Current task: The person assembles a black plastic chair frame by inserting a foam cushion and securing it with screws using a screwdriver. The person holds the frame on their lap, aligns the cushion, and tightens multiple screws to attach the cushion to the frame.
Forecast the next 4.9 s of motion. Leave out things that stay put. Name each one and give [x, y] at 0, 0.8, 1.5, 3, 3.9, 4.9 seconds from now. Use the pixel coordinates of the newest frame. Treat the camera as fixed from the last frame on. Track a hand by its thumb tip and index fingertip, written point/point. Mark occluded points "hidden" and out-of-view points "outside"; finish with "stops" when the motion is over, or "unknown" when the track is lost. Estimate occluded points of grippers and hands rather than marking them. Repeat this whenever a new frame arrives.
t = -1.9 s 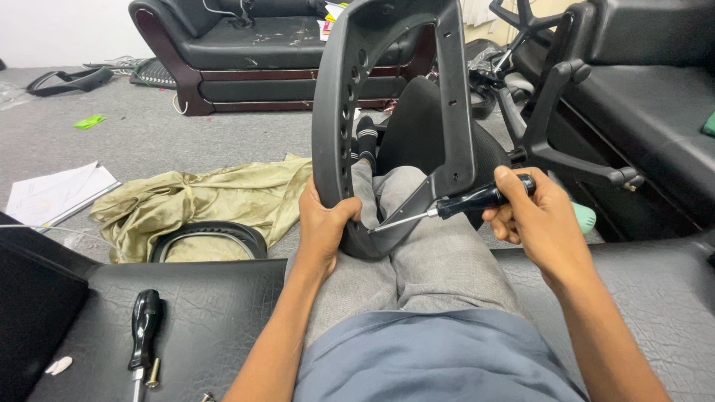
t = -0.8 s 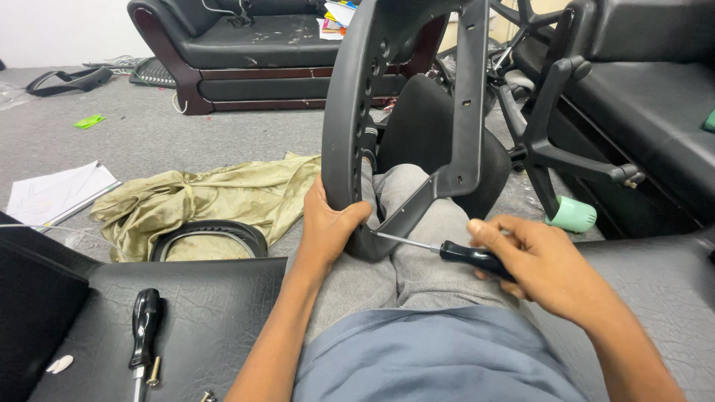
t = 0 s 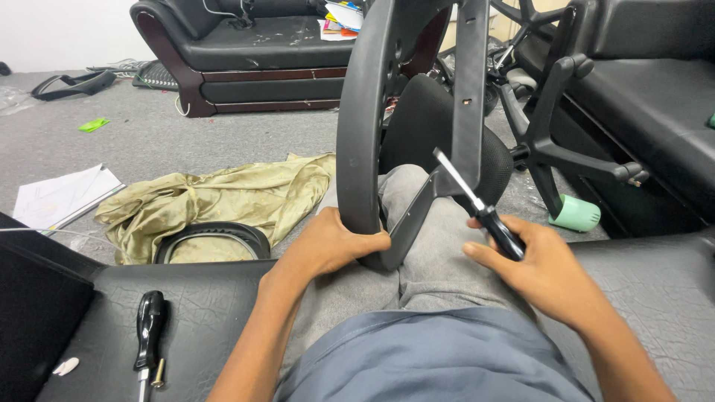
black plastic chair armrest frame: [400, 128] [384, 127] [384, 130] [388, 128] [399, 126] [536, 170]
black-handled screwdriver: [483, 210] [403, 219] [399, 224] [398, 226] [399, 229] [388, 217]
left hand: [386, 240]/[363, 247] [378, 239]/[374, 236] [383, 245]/[379, 237] [389, 249]/[381, 242] [397, 266]/[377, 260] [402, 309]/[374, 277]
right hand: [468, 241]/[473, 243] [396, 246]/[400, 244] [394, 247]/[392, 252] [387, 251]/[393, 254] [402, 260]/[390, 252] [404, 263]/[396, 242]

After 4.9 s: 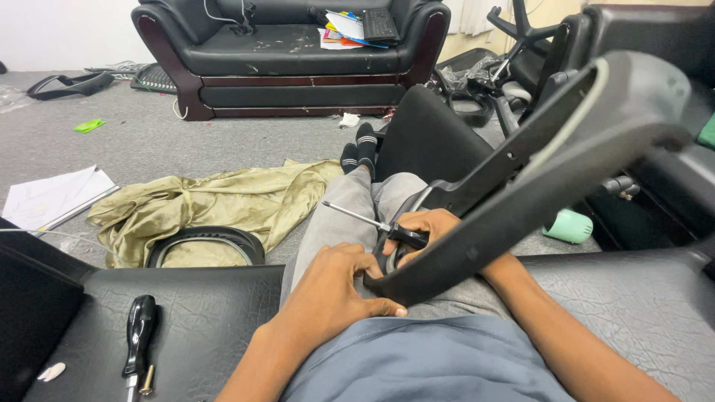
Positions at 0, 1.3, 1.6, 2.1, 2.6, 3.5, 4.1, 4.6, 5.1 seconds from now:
black plastic chair armrest frame: [531, 184] [543, 290] [546, 292] [529, 287] [541, 291] [543, 288] [544, 286] [538, 281] [539, 274]
left hand: [400, 320]/[372, 287] [410, 236]/[378, 242] [405, 234]/[379, 240] [402, 237]/[376, 241] [402, 233]/[381, 240] [395, 230]/[390, 247] [396, 225]/[387, 253] [413, 201]/[383, 241] [398, 194]/[393, 228]
right hand: [402, 273]/[394, 253] [511, 303]/[520, 300] [514, 323]/[521, 317] [557, 298]/[526, 298] [427, 262]/[426, 255] [430, 261]/[442, 264] [424, 254]/[435, 270] [419, 238]/[431, 266] [434, 219]/[429, 241]

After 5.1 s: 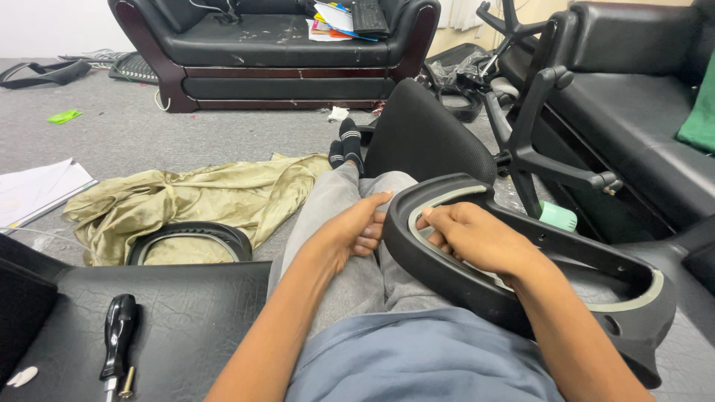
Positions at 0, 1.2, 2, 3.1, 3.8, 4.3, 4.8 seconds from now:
black plastic chair armrest frame: [527, 270] [530, 284] [527, 273] [516, 281] [519, 283] [511, 280] [517, 230]
left hand: [388, 190]/[383, 225] [385, 233]/[408, 253] [401, 247]/[420, 248] [385, 233]/[417, 239] [254, 246]/[255, 246] [237, 224]/[253, 236] [438, 256]/[406, 201]
right hand: [424, 215]/[419, 237] [414, 252]/[427, 253] [437, 234]/[438, 236] [419, 235]/[428, 239] [407, 293]/[412, 271] [395, 319]/[412, 266] [490, 278]/[489, 247]

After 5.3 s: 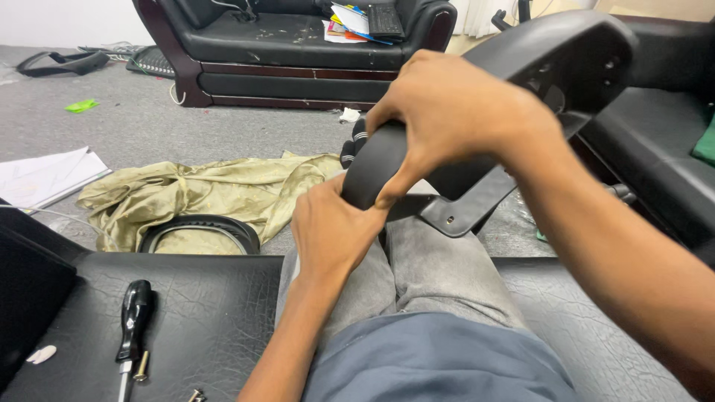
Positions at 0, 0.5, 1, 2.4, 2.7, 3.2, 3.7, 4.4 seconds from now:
black plastic chair armrest frame: [492, 128] [414, 130] [354, 171] [337, 197] [340, 183] [345, 176] [411, 208] [445, 240]
black-handled screwdriver: hidden hidden hidden [403, 228] [444, 207] [374, 242] [418, 269] [415, 209]
left hand: [399, 191]/[368, 191] [348, 227]/[333, 237] [312, 209]/[312, 229] [301, 204]/[309, 226] [314, 192]/[312, 213] [331, 205]/[325, 210] [307, 182]/[315, 193] [359, 224]/[343, 237]
right hand: [390, 202]/[380, 137] [325, 239]/[296, 187] [511, 280]/[516, 269] [386, 256]/[385, 235] [430, 207]/[444, 182] [378, 258]/[367, 250] [407, 316]/[434, 296] [430, 223]/[430, 206]

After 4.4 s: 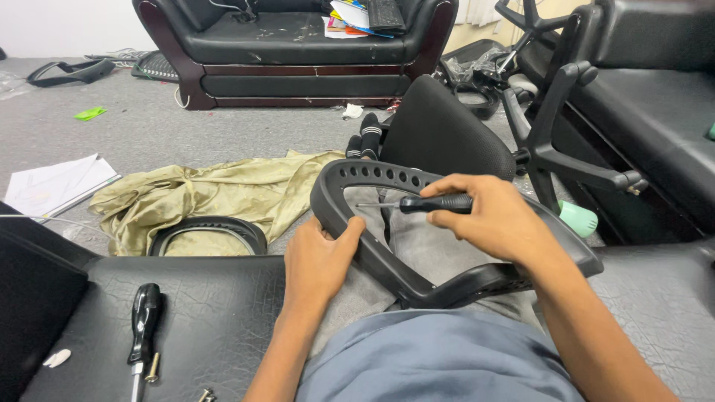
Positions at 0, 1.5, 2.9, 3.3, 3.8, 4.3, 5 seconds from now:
black-handled screwdriver: [416, 204] [417, 169] [408, 149] [417, 164] [400, 158] stops
left hand: [359, 221]/[344, 234] [348, 231]/[360, 223] [396, 175]/[393, 172] [398, 182]/[401, 184] [395, 178]/[405, 184] [399, 174]/[399, 179] [402, 174]/[406, 182]
right hand: [431, 218]/[431, 200] [416, 150]/[438, 123] [420, 171]/[390, 145] [416, 150]/[429, 150] [391, 134]/[404, 135] [401, 146]/[392, 145] [391, 147]/[366, 143]

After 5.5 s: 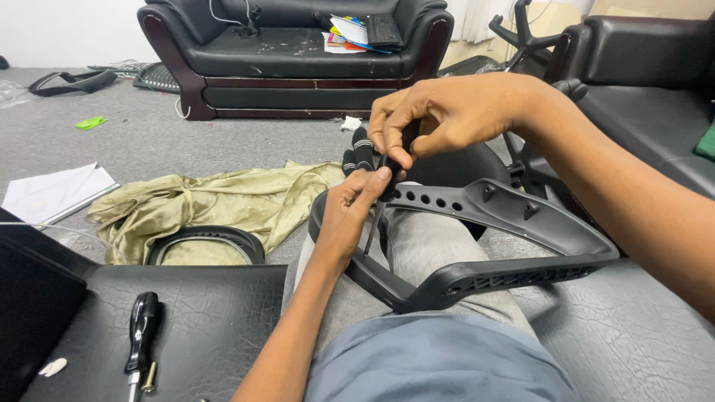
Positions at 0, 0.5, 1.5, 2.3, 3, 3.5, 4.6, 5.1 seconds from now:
black-handled screwdriver: [393, 179] [396, 181] [393, 178] [394, 170] [388, 179] [390, 178] [392, 178] [412, 179]
left hand: [385, 177]/[398, 181] [386, 176]/[392, 184] [389, 170]/[395, 184] [402, 184]/[395, 181] [364, 177]/[363, 211] [384, 231]/[352, 242] [375, 224]/[360, 245] [380, 220]/[376, 243]
right hand: [401, 175]/[400, 173] [405, 188]/[402, 186] [395, 174]/[368, 170] [386, 138]/[406, 137] [373, 152]/[397, 144] [370, 137]/[399, 139] [394, 156]/[388, 152] [420, 163]/[412, 140]

